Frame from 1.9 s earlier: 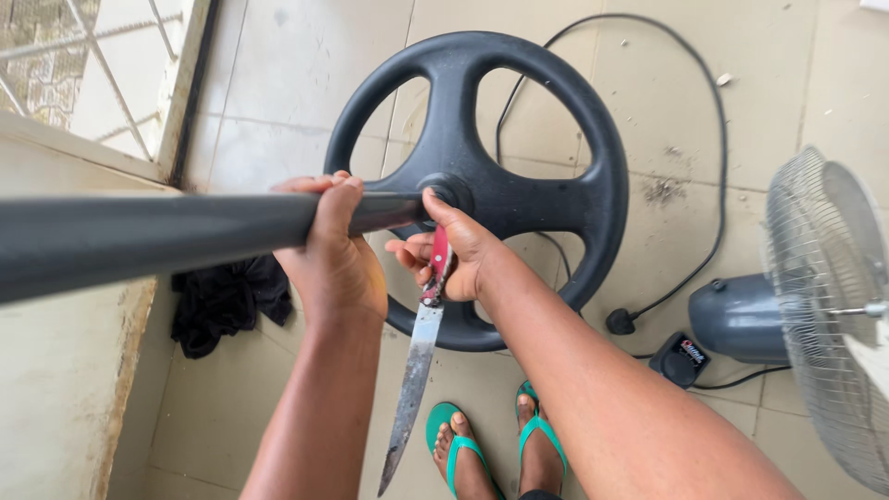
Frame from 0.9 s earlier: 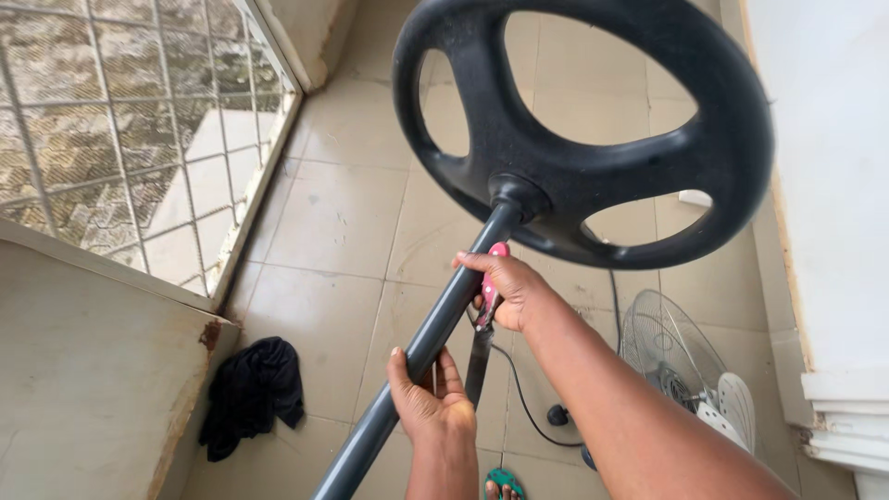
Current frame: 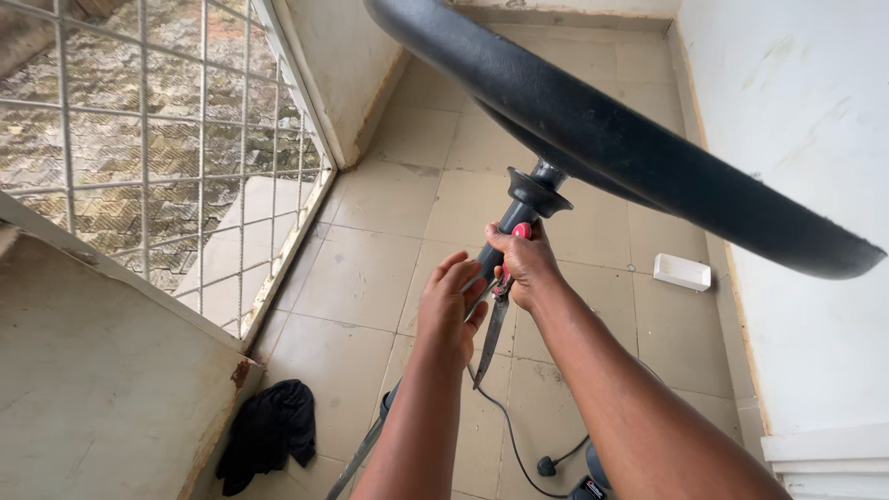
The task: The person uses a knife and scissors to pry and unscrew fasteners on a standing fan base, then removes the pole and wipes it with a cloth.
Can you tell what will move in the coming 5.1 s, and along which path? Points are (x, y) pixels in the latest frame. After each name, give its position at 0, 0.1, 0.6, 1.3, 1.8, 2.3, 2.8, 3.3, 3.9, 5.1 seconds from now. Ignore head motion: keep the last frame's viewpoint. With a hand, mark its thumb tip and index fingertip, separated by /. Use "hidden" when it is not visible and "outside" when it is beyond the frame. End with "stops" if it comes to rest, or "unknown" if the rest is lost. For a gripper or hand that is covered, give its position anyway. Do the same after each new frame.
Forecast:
black fan stand with round base and pole: (547, 175) (549, 170) (548, 167) (520, 169) (526, 152) (525, 141) (519, 213) (493, 280) (477, 301) (412, 352)
red-handled knife: (499, 308) (498, 306) (482, 317) (481, 325) (523, 293) (507, 320) (458, 337) (431, 364) (442, 389) (469, 361)
left hand: (471, 265)/(465, 254) (495, 234)/(473, 219) (513, 217)/(500, 202) (434, 406)/(415, 376) (396, 376)/(398, 343) (387, 353)/(393, 331) (386, 325)/(371, 285) (421, 332)/(407, 333) (349, 341)/(333, 338) (396, 321)/(382, 319)
right hand: (489, 227)/(506, 217) (482, 226)/(499, 214) (475, 239)/(482, 233) (472, 234)/(489, 226) (523, 160)/(516, 194) (467, 211)/(469, 235) (459, 224)/(467, 244) (438, 274)/(444, 291) (438, 301)/(439, 315) (488, 310)/(483, 334)

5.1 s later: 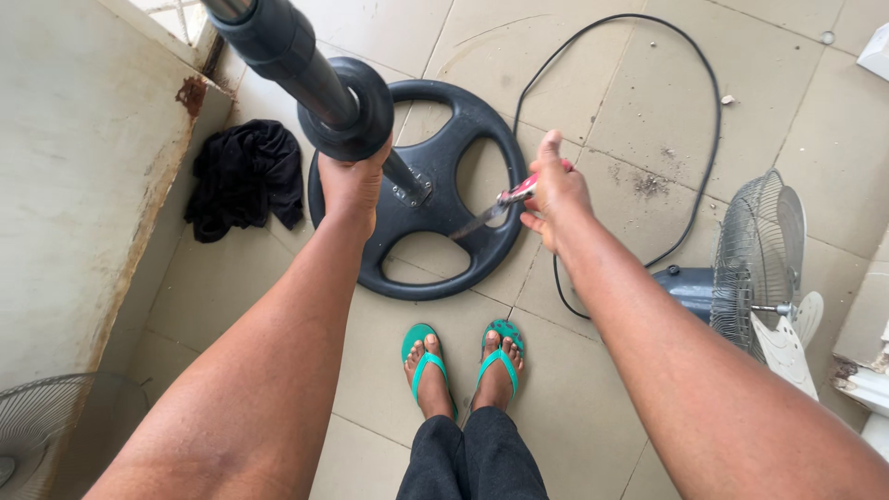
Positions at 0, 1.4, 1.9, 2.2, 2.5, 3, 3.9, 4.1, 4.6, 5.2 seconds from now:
black fan stand with round base and pole: (414, 187) (416, 195) (412, 192) (411, 190) (412, 190) (413, 190) (417, 184) (418, 182) (418, 188) (418, 210)
red-handled knife: (500, 208) (470, 214) (467, 211) (464, 213) (460, 209) (460, 212) (449, 186) (458, 192) (493, 201) (504, 222)
left hand: (391, 133)/(369, 125) (407, 155)/(396, 155) (405, 153)/(397, 151) (406, 154)/(399, 152) (408, 152)/(396, 145) (406, 153)/(395, 148) (410, 160)/(403, 147) (411, 158)/(406, 146) (412, 163)/(409, 150) (416, 218)/(396, 197)
right hand: (550, 135)/(530, 170) (468, 233)/(487, 216) (478, 238)/(480, 205) (471, 240)/(469, 210) (468, 238)/(469, 209) (467, 239)/(469, 209) (464, 188)/(477, 181) (488, 205)/(485, 211) (510, 220)/(500, 222) (501, 244)/(512, 232)

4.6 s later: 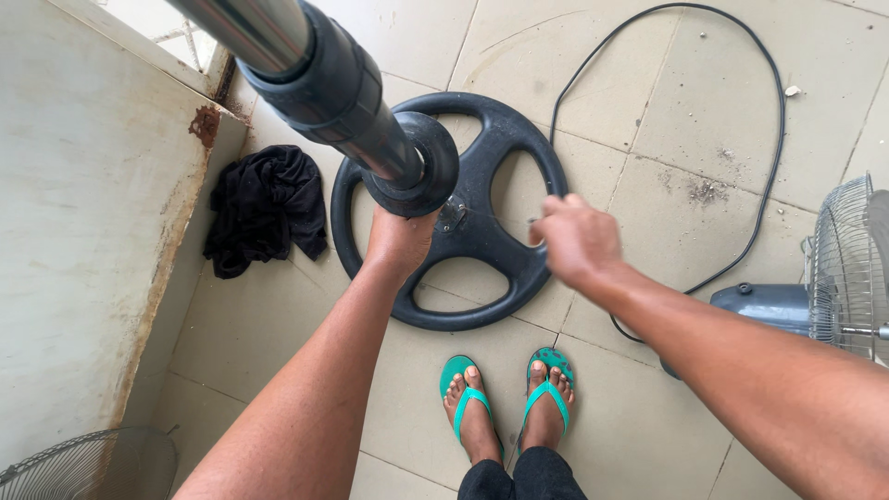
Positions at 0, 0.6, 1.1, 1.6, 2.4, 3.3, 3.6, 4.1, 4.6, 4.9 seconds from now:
red-handled knife: (533, 222) (539, 236) (529, 231) (542, 263) stops
orange-handled scissors: hidden hidden hidden hidden hidden hidden outside outside (609, 482) (611, 365)
left hand: (444, 189)/(439, 174) (449, 245)/(424, 221) (451, 256)/(443, 241) (312, 282)/(304, 255) outside outside outside outside (529, 468)/(531, 457) (495, 391)/(491, 383)
right hand: (552, 241)/(540, 243) (537, 260)/(547, 245) (534, 268)/(548, 244) (433, 235)/(427, 219) outside outside outside outside (602, 388)/(580, 356) (588, 307)/(570, 303)

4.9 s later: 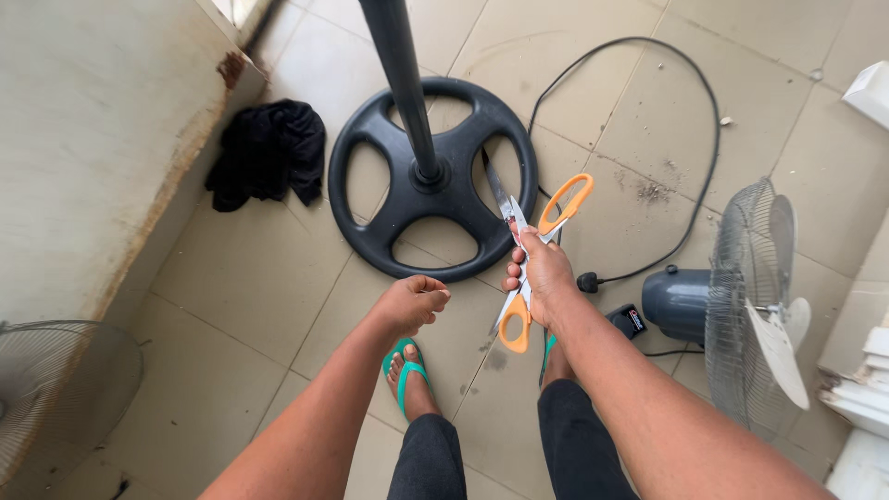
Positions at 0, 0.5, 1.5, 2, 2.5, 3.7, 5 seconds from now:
orange-handled scissors: (532, 257) (508, 224) (488, 189) (477, 185) (473, 182) (475, 175) (471, 194)
left hand: (445, 296)/(443, 296) (443, 234)/(437, 229) (452, 163)/(426, 143) (433, 175)/(404, 109) (428, 168)/(396, 144) (448, 174)/(442, 160) (448, 178)/(443, 170)
right hand: (525, 230)/(514, 229) (505, 239)/(498, 231) (482, 205)/(476, 199) (475, 200)/(468, 194) (475, 198)/(469, 190) (473, 184)/(471, 183) (462, 193)/(449, 194)

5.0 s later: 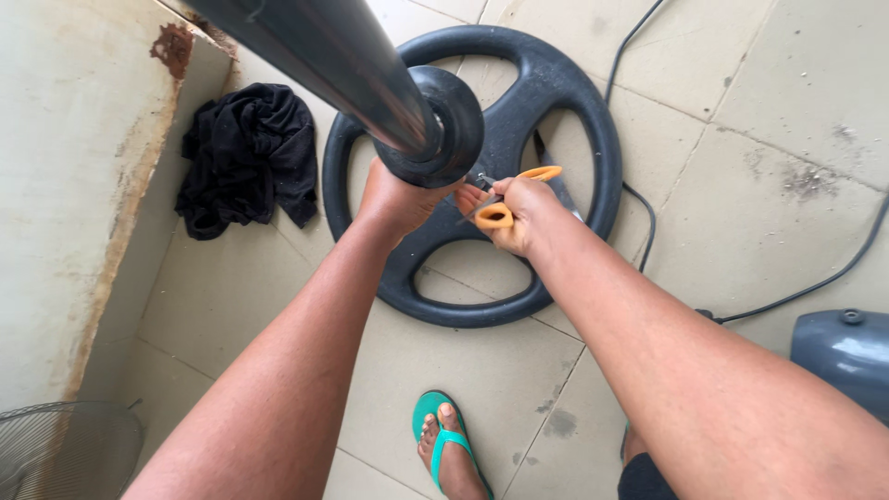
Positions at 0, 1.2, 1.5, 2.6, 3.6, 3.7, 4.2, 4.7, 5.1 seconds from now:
orange-handled scissors: (511, 194) (495, 193) (505, 172) (515, 211) (507, 210) (513, 216) (515, 218) stops
left hand: (465, 178)/(457, 163) (466, 184)/(455, 159) (459, 182)/(452, 156) (461, 176)/(445, 145) stops
right hand: (500, 185)/(479, 189) (509, 217)/(509, 205) (538, 189)/(528, 173) (503, 222)/(503, 216) (499, 224)/(499, 224) (503, 226)/(501, 220) (505, 232)/(505, 223) (514, 233)/(515, 222) (509, 228)/(509, 217)

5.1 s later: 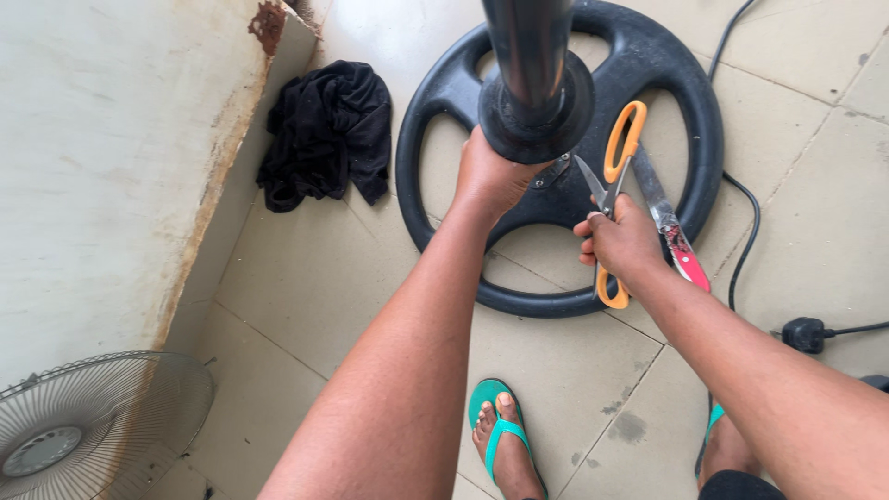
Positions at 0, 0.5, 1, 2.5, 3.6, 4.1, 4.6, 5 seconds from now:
orange-handled scissors: (607, 203) (596, 194) (599, 168) (595, 130) (596, 134) (595, 136) (591, 138) (597, 134)
right hand: (593, 212)/(592, 200) (584, 209)/(583, 198) (629, 210)/(605, 167) (565, 158)/(581, 152) stops

